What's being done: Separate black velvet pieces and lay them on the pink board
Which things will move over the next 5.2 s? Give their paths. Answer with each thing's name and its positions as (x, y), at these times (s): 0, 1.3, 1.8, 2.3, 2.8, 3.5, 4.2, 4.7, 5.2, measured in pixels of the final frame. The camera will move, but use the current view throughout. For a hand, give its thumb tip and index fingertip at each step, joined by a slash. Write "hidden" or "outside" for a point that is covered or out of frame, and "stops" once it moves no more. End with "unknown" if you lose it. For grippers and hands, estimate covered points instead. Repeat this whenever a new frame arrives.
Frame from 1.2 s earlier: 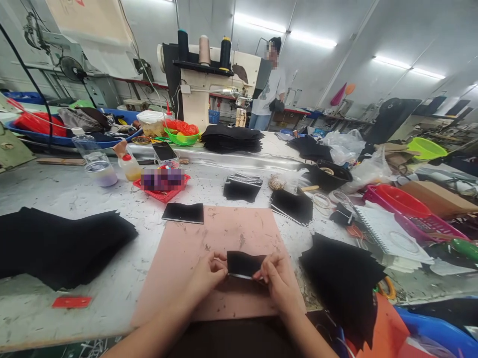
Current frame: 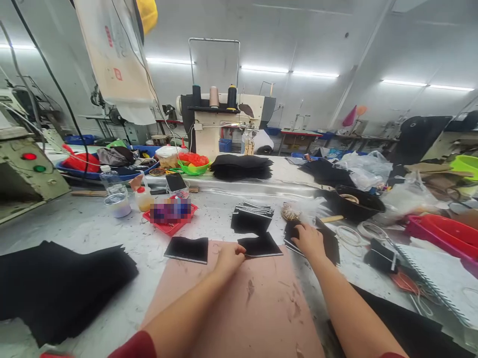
small black velvet piece: (310, 240) (266, 332) (267, 331) (270, 331) (269, 332) (269, 332) (245, 319) (163, 290) (165, 294)
left hand: (247, 248)/(245, 246) (243, 343)/(238, 331) (241, 322)/(242, 325) (244, 326)/(244, 327) (244, 324)/(244, 325) (244, 325)/(244, 328) (217, 317)/(215, 308) (141, 284)/(137, 279) unknown
right hand: (295, 237)/(292, 229) (248, 357)/outside (249, 353)/outside (255, 355)/outside outside outside (287, 341)/(299, 357) outside (294, 237)/(295, 232)

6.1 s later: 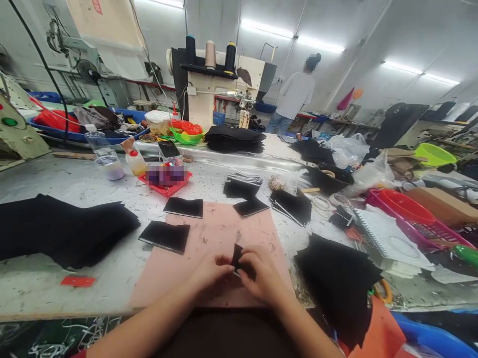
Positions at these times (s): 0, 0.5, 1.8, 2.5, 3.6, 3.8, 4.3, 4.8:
small black velvet piece: (243, 259) (254, 262) (254, 263) (254, 263) (248, 258) (247, 258) (252, 255) (248, 257)
large black fabric panel: hidden hidden hidden hidden hidden (335, 288) (330, 278) (315, 294)
left hand: (239, 268)/(233, 266) (237, 265)/(234, 262) (235, 261)/(234, 262) (234, 257)/(235, 260) unknown
right hand: (243, 268)/(238, 262) (241, 273)/(236, 280) (243, 276)/(236, 280) (244, 275)/(235, 280) (310, 312)/(317, 323) (321, 248)/(315, 247) (332, 248)/(325, 245) (305, 280)/(306, 282)

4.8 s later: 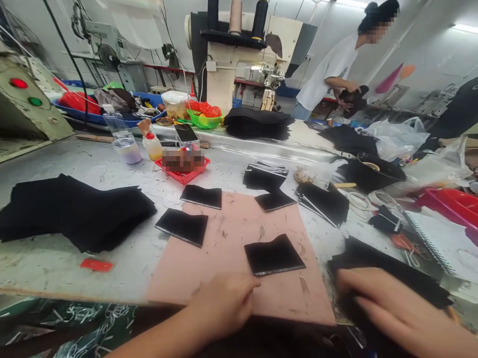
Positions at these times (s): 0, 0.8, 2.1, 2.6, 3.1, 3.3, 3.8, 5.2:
small black velvet piece: (273, 256) (270, 244) (267, 247) (270, 247) (269, 245) (269, 242) (269, 243) hidden
large black fabric panel: (366, 313) (280, 310) (286, 298) (291, 289) (297, 288) (299, 285) (300, 287) hidden
left hand: (245, 296)/(260, 285) (242, 298)/(251, 277) (269, 293)/(268, 286) unknown
right hand: (352, 294)/(351, 295) (264, 269)/(264, 273) (279, 264)/(281, 268) (305, 262)/(308, 253) (305, 264)/(306, 256) (309, 254)/(309, 262) (308, 254)/(309, 261) unknown

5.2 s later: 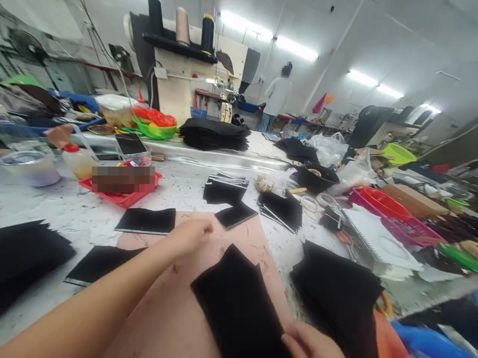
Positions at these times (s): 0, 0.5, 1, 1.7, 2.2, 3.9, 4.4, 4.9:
small black velvet piece: hidden (228, 193) (215, 325) outside outside hidden outside outside
left hand: (209, 234)/(210, 236) (220, 187)/(215, 183) (215, 289)/(223, 297) (183, 347)/(186, 355) (186, 341)/(182, 349) unknown

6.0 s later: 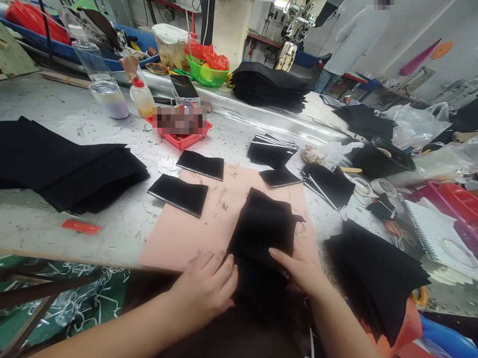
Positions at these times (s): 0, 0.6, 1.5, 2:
small black velvet piece: (255, 283) (258, 282) (268, 288) (272, 289)
left hand: (234, 296)/(237, 270) (233, 301)/(239, 270) (251, 313)/(262, 271) (262, 319)/(267, 273)
right hand: (267, 247)/(265, 236) (269, 245)/(267, 232) (272, 253)/(273, 224) (288, 259)/(285, 242)

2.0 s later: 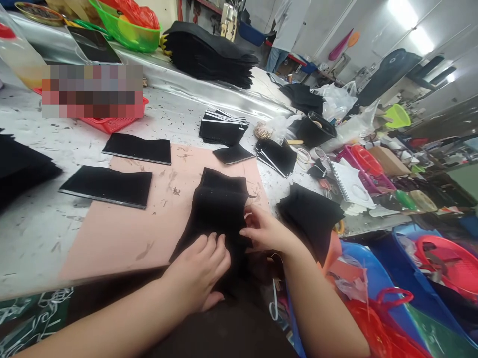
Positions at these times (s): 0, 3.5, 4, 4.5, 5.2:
small black velvet piece: (233, 154) (233, 152) (215, 202) (207, 199) (205, 199)
left hand: (224, 293)/(225, 251) (223, 173)/(221, 168) (194, 230)/(197, 233) (184, 260)/(195, 241) (197, 268)/(203, 237)

